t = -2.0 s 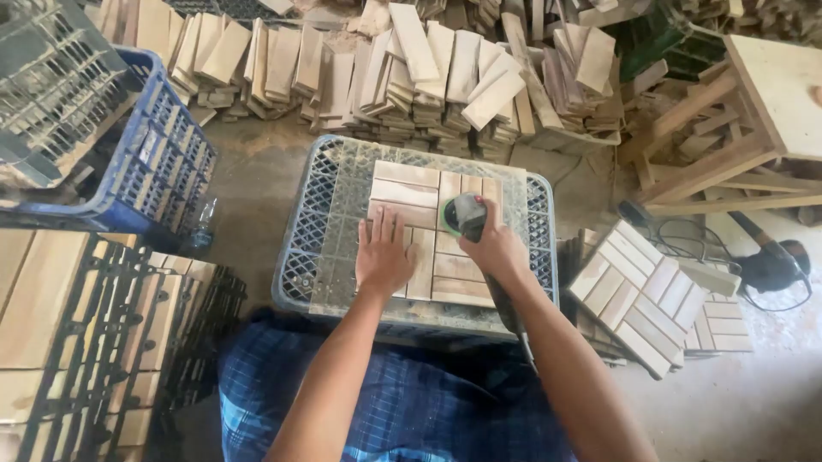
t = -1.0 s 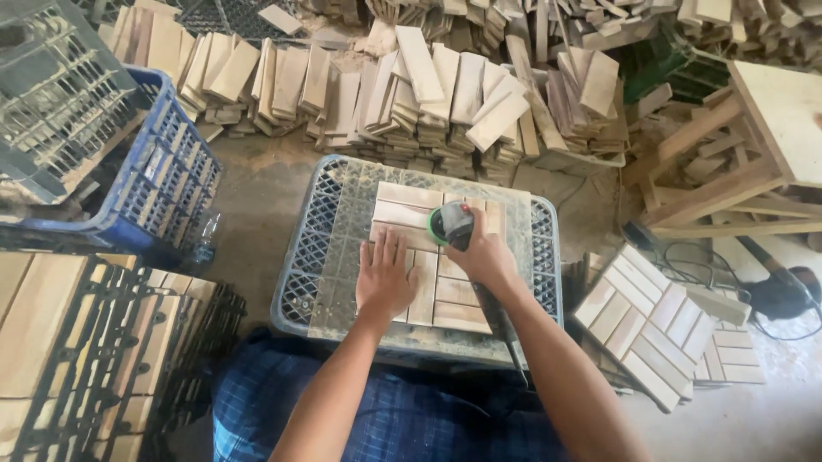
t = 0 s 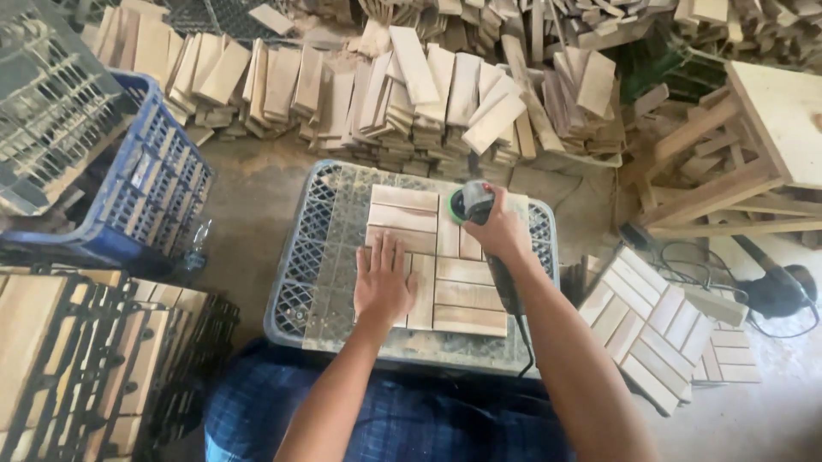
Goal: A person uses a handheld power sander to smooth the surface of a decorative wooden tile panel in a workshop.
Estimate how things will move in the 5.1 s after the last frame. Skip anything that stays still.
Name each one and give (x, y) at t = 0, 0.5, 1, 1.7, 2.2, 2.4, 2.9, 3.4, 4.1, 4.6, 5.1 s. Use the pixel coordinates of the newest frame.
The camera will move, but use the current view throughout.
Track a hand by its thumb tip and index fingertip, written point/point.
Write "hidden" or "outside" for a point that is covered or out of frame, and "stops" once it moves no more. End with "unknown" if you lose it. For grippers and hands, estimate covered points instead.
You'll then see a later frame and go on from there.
handheld power sander with green disc: (484, 225) (481, 223) (481, 215) (469, 217) (512, 229) (513, 233) (509, 219) (515, 216) (505, 222) (500, 236) (505, 253)
right hand: (463, 225)/(487, 189) (460, 224)/(486, 187) (462, 215)/(488, 182) (450, 217)/(473, 183) (494, 227)/(520, 198) (494, 232)/(521, 202) (487, 216)/(517, 188) (497, 214)/(525, 186) (486, 220)/(511, 189) (482, 236)/(505, 200) (483, 254)/(509, 217)

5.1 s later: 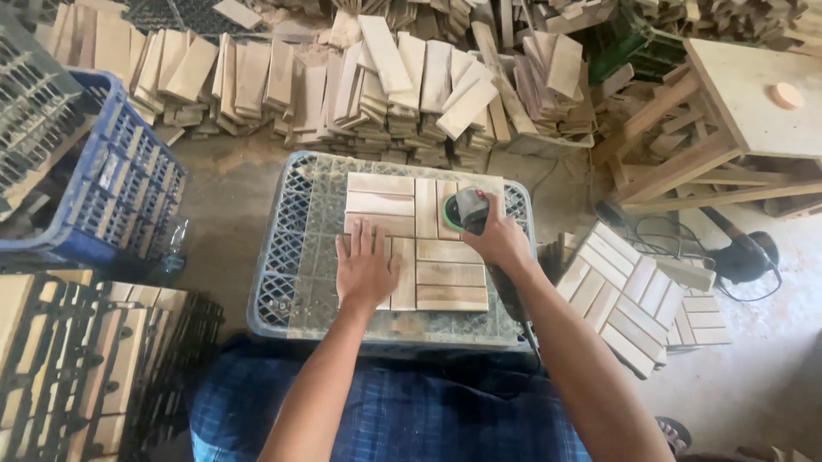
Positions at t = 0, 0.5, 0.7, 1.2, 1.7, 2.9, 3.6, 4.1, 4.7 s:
handheld power sander with green disc: (482, 232) (480, 238) (484, 234) (492, 251) (486, 250) (455, 201) (487, 256) (493, 278) (495, 256)
left hand: (399, 258)/(381, 230) (400, 259)/(381, 231) (399, 261)/(381, 232) (399, 258)/(381, 229) (402, 256)/(383, 229) (396, 258)/(381, 228) (401, 250)/(387, 219) (401, 206)/(404, 176) (406, 201)/(401, 174)
right hand: (460, 234)/(484, 197) (456, 239)/(479, 202) (465, 232)/(489, 199) (472, 251)/(496, 218) (467, 252)/(488, 215) (436, 200)/(458, 168) (465, 256)/(491, 220) (467, 281)/(493, 243) (474, 255)/(499, 223)

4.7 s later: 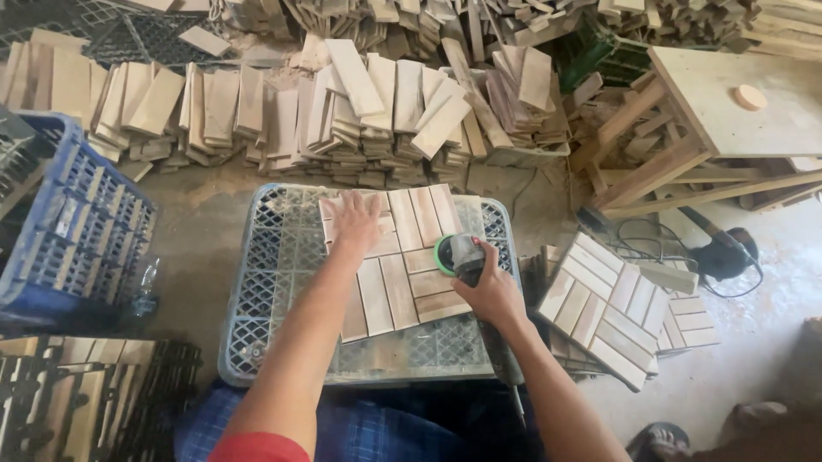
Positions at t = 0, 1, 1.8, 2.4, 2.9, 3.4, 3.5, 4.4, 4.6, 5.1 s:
handheld power sander with green disc: (477, 281) (466, 281) (469, 279) (437, 269) (421, 259) (418, 257) (419, 246) (461, 263) (449, 285) (452, 281)
square wooden slat tile panel: (402, 253) (396, 275) stops
left hand: (384, 227)/(377, 199) (344, 254)/(329, 251) (367, 289)/(349, 258) stops
right hand: (454, 282)/(478, 247) (442, 286)/(468, 247) (448, 280)/(469, 243) (412, 275)/(434, 233) (394, 269)/(416, 226) (391, 266)/(411, 223) (392, 256)/(415, 216) (438, 267)/(461, 227) (425, 293)/(446, 248) (430, 286)/(451, 247)

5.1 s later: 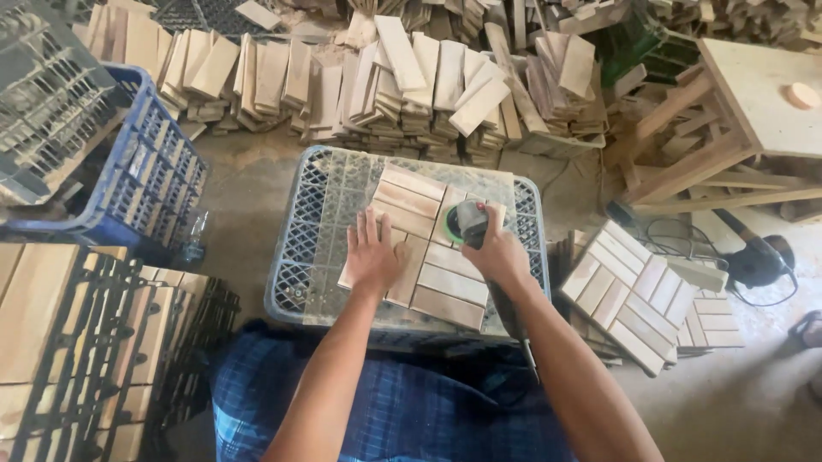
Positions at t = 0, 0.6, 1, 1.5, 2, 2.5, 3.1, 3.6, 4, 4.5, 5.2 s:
handheld power sander with green disc: (483, 244) (478, 242) (468, 247) (481, 223) (480, 210) (489, 214) (506, 245) (507, 273) (510, 265) (519, 235) (513, 239)
right hand: (462, 247)/(484, 212) (457, 245)/(480, 208) (446, 254)/(465, 213) (460, 225)/(483, 189) (457, 213)/(484, 176) (465, 214)/(490, 181) (486, 242)/(512, 213) (486, 273)/(511, 238) (488, 265)/(514, 231) (497, 233)/(526, 204) (492, 239)/(518, 207)

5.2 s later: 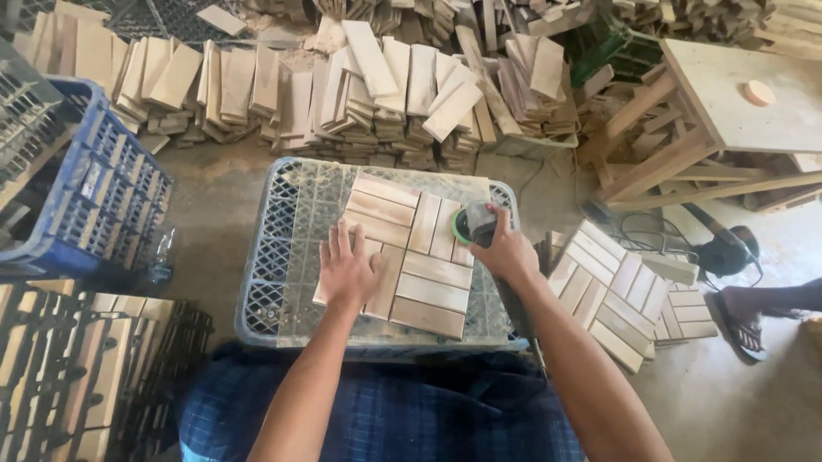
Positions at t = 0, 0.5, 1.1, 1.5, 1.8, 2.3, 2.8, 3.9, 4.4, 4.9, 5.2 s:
handheld power sander with green disc: (491, 245) (477, 240) (474, 223) (478, 214) (477, 230) (488, 250) (477, 267) (467, 239) (482, 221) (490, 227) (497, 229)
right hand: (470, 246)/(494, 212) (456, 240)/(480, 207) (451, 223)/(479, 192) (457, 213)/(484, 185) (453, 230)/(478, 197) (468, 252)/(490, 216) (457, 269)/(477, 233) (445, 241)/(467, 206) (461, 220)/(487, 187) (471, 224)/(496, 193) (475, 226)/(504, 197)

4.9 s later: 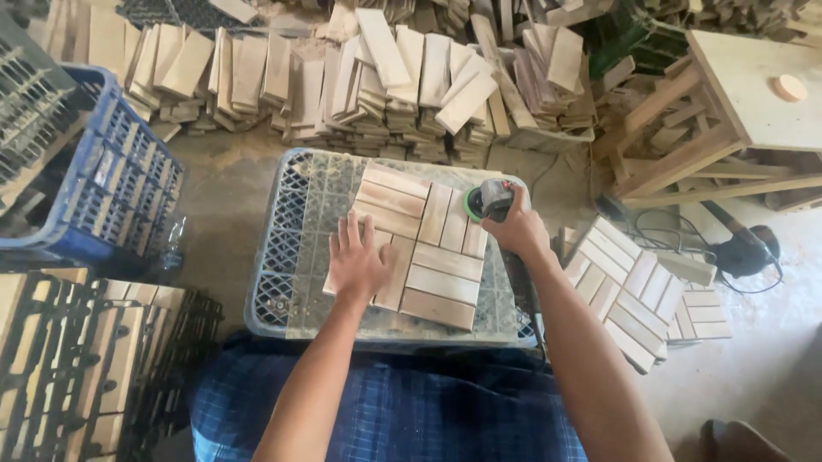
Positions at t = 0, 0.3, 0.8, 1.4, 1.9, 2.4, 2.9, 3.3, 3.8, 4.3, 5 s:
handheld power sander with green disc: (502, 225) (510, 227) (504, 246) (495, 279) (477, 277) (495, 245) (456, 232) (480, 226) (500, 261) (479, 251) (495, 252)
left hand: (388, 250)/(369, 220) (388, 249)/(368, 220) (388, 246)/(368, 217) (389, 246)/(368, 218) (384, 244)/(367, 217) (383, 244)/(368, 217) (386, 244)/(367, 218) (398, 224)/(386, 191) (410, 191)/(402, 171) (380, 183)/(360, 183) (373, 241)/(349, 228)
right hand: (483, 221)/(510, 190) (487, 223)/(518, 194) (481, 245)/(509, 213) (471, 282)/(496, 243) (455, 280)/(478, 241) (473, 248)/(499, 213) (434, 237)/(456, 199) (457, 227)/(484, 193) (475, 263)/(501, 227) (455, 255)/(479, 217) (475, 251)/(502, 220)

